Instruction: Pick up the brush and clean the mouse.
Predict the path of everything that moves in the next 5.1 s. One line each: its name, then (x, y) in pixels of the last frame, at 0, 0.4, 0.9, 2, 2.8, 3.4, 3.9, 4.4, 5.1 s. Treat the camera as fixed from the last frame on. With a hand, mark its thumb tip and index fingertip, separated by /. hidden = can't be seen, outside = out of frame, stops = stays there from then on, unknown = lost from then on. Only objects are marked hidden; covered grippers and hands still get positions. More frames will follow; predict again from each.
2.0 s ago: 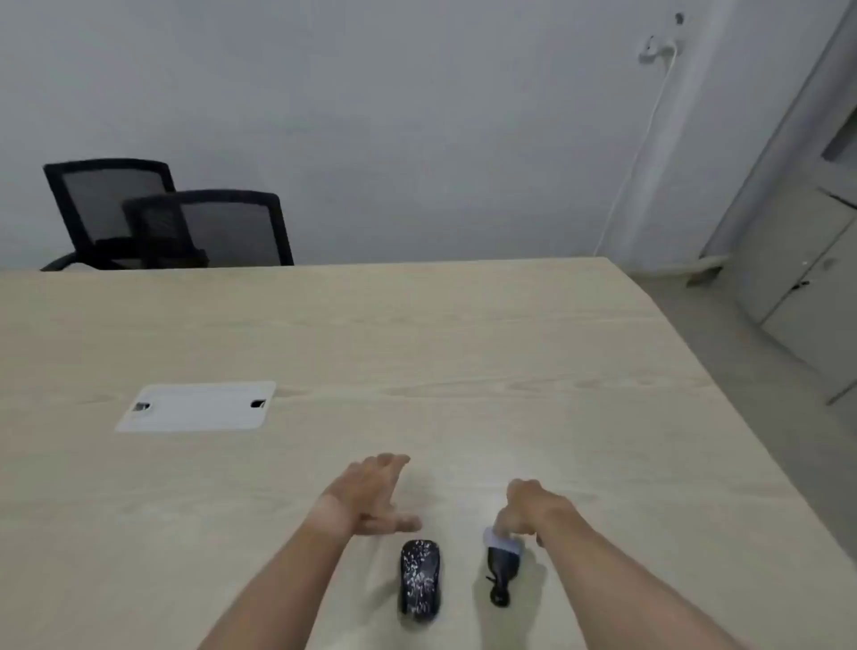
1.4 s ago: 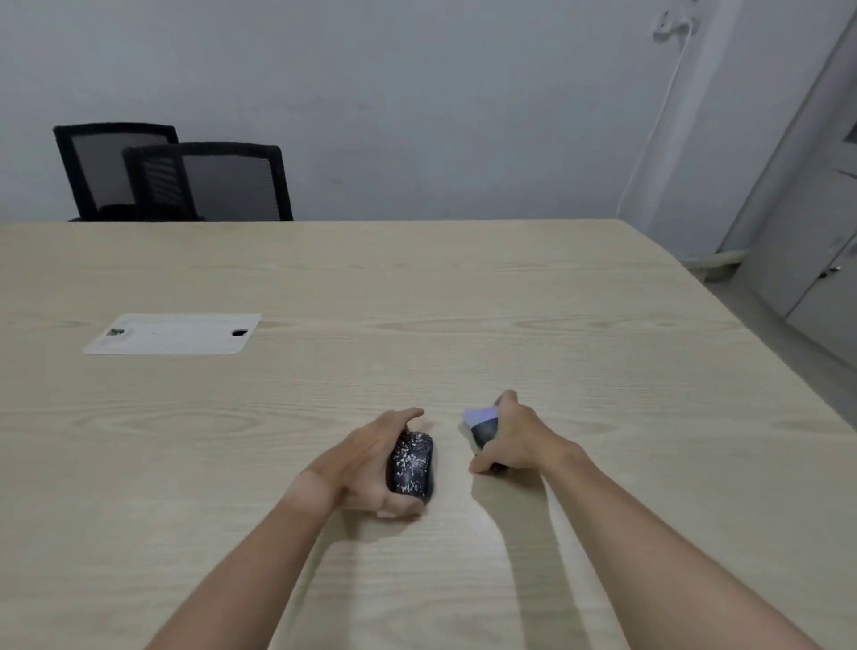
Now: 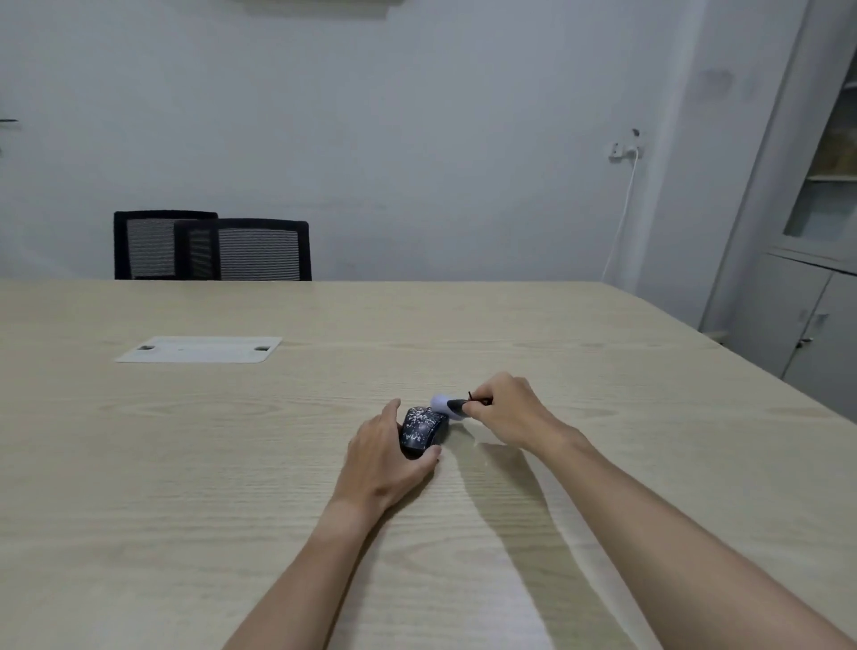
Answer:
black-handled brush with lavender bristles: (457, 406) (455, 399) (439, 398) (422, 433) (441, 413) (456, 420) (454, 402) (429, 416) (450, 415)
left hand: (438, 441)/(396, 393) (435, 440)/(390, 388) (432, 445)/(385, 381) (434, 444)/(389, 385) (414, 451)/(397, 395) (402, 452)/(411, 408) (433, 441)/(406, 407) (424, 443)/(402, 409) (422, 445)/(402, 418)
right hand: (468, 404)/(490, 419) (462, 391)/(487, 402) (450, 391)/(475, 402) (423, 427)/(434, 428) (446, 408)/(457, 412) (458, 408)/(476, 412) (463, 396)/(472, 399) (437, 403)/(454, 406) (466, 402)/(468, 408)

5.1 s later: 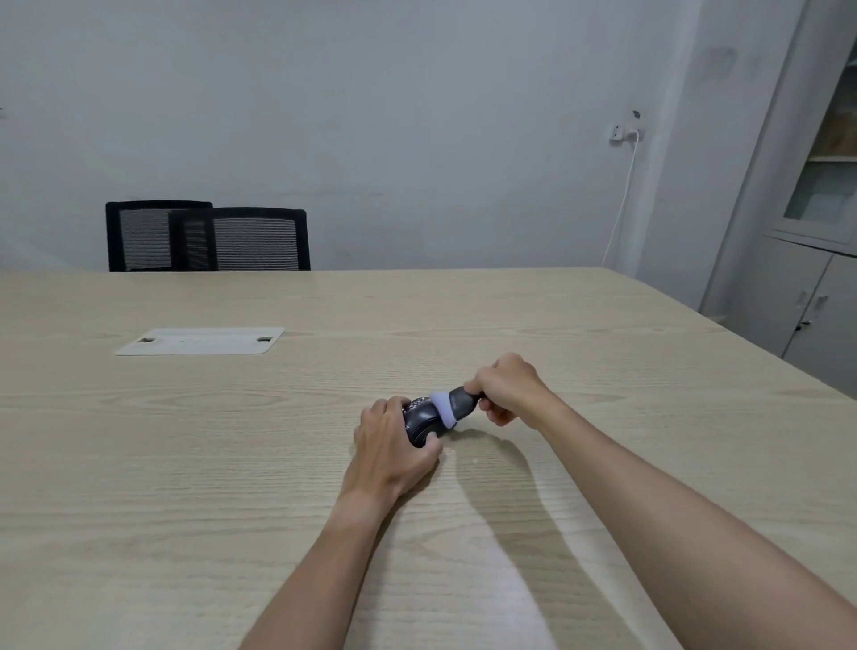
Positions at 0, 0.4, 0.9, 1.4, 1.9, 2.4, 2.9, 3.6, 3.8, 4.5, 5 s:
black-handled brush with lavender bristles: (461, 402) (466, 403) (433, 399) (423, 399) (425, 394) (437, 389) (451, 391) (448, 385) (463, 393) (414, 411) (413, 409)
left hand: (433, 433)/(411, 407) (431, 433)/(413, 407) (434, 435)/(394, 374) (435, 435)/(395, 371) (435, 436)/(397, 372) (435, 437)/(399, 373) (433, 436)/(401, 375) (427, 431)/(395, 381) (431, 429)/(395, 383) (437, 424)/(378, 377) (435, 423)/(378, 377)
right hand: (477, 390)/(478, 395) (484, 388)/(487, 393) (439, 381)/(453, 383) (425, 382)/(433, 389) (435, 379)/(436, 386) (450, 377)/(449, 385) (465, 386)/(464, 396) (462, 378)/(466, 387) (475, 384)/(485, 383) (416, 399)/(435, 405) (417, 397)/(431, 400)

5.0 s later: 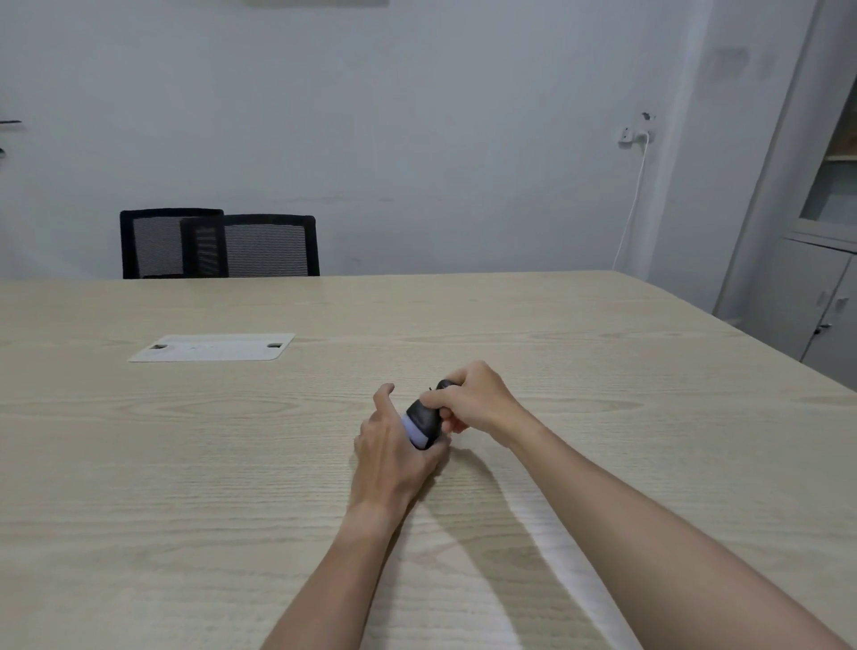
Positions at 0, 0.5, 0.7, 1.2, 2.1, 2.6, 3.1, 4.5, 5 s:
black-handled brush with lavender bristles: (424, 417) (425, 406) (458, 394) (463, 402) (454, 411) (458, 414) (462, 417) (467, 405) (447, 409)
left hand: (447, 431)/(389, 384) (443, 434)/(393, 383) (436, 439)/(391, 383) (432, 442)/(392, 385) (422, 450)/(432, 401) (415, 451)/(425, 409) (414, 451)/(426, 414) (411, 432)/(422, 398) (414, 437)/(418, 412)
right hand: (428, 404)/(443, 408) (433, 393)/(441, 399) (469, 385)/(477, 388) (478, 395)/(478, 399) (474, 407)/(473, 413) (479, 418)/(475, 420) (482, 415)/(477, 418) (487, 405)/(486, 401) (465, 405)/(472, 414)

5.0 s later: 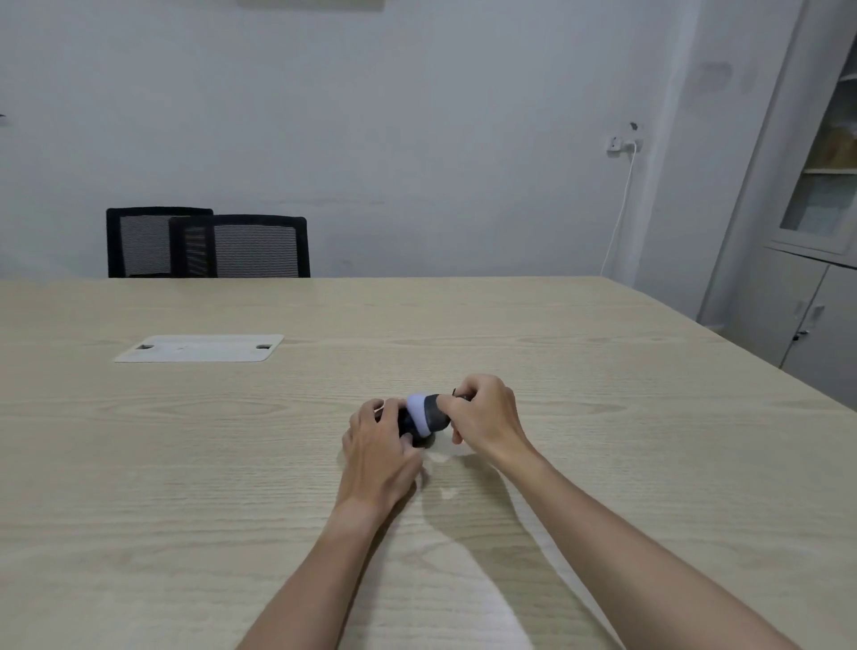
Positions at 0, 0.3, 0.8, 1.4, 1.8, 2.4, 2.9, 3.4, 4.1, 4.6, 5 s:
black-handled brush with lavender bristles: (435, 411) (452, 405) (429, 411) (420, 417) (428, 410) (426, 413) (416, 405) (402, 408) (422, 386) (415, 396) (389, 407)
left hand: (403, 439)/(407, 414) (402, 437)/(408, 407) (405, 436)/(400, 417) (405, 438)/(382, 395) (405, 436)/(383, 395) (408, 438)/(380, 394) (412, 437)/(370, 390) (414, 436)/(357, 382) (408, 439)/(361, 385) (410, 440)/(363, 387) (421, 431)/(360, 385)
right hand: (454, 408)/(460, 416) (461, 397)/(474, 406) (440, 399)/(452, 409) (435, 406)/(446, 415) (442, 404)/(459, 413) (439, 404)/(454, 414) (423, 390)/(439, 403) (412, 400)/(418, 401) (434, 383)/(434, 391) (424, 391)/(437, 391) (391, 400)/(408, 395)

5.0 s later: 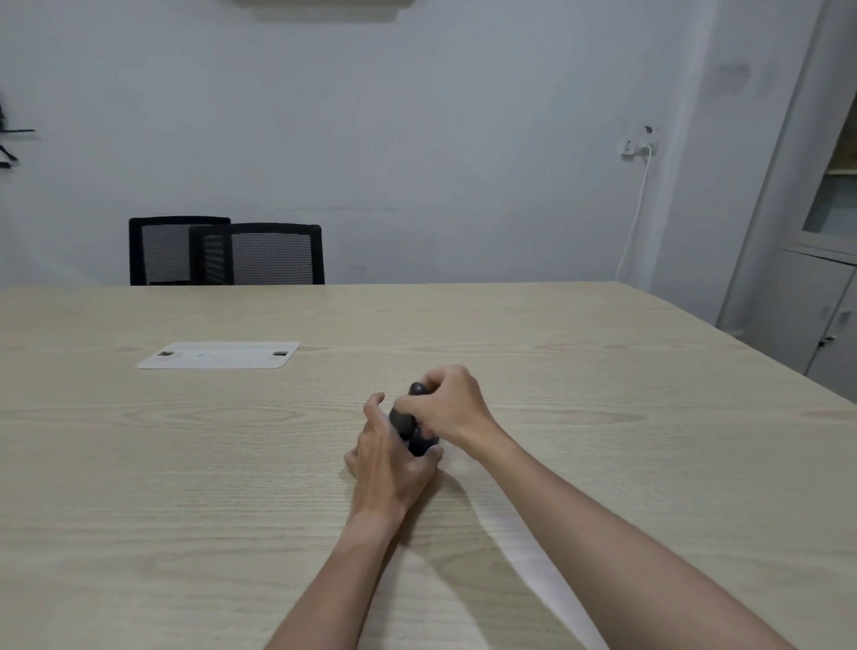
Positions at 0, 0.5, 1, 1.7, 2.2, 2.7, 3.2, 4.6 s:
black-handled brush with lavender bristles: (406, 415) (417, 423) (438, 416) (442, 415) (448, 415) (439, 417) (444, 414) (436, 401)
left hand: (438, 440)/(377, 393) (440, 441)/(370, 395) (440, 439)/(372, 396) (427, 446)/(374, 398) (427, 448)/(378, 398) (431, 439)/(393, 410) (397, 455)/(403, 410) (429, 443)/(394, 397)
right hand: (407, 409)/(425, 404) (420, 410)/(439, 415) (445, 403)/(461, 415) (450, 404)/(460, 411) (461, 403)/(463, 412) (448, 401)/(453, 411) (456, 399)/(459, 409) (445, 381)/(460, 399)

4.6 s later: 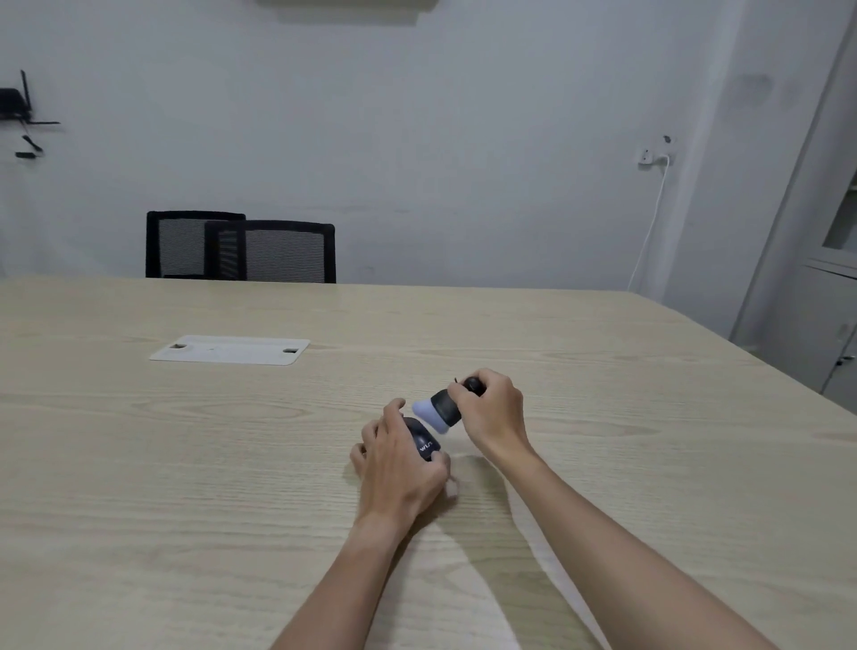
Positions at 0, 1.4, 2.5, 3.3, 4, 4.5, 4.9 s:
black-handled brush with lavender bristles: (446, 405) (442, 423) (452, 424) (454, 409) (451, 412) (453, 410) (460, 418)
left hand: (438, 448)/(404, 399) (430, 452)/(393, 399) (434, 453)/(428, 416) (422, 455)/(406, 412) (418, 455)/(404, 415) stops
right hand: (455, 385)/(470, 404) (451, 406)/(457, 416) (463, 404)/(475, 420) (466, 395)/(474, 408) (457, 396)/(468, 410) (454, 389)/(469, 400) (467, 401)/(485, 407)

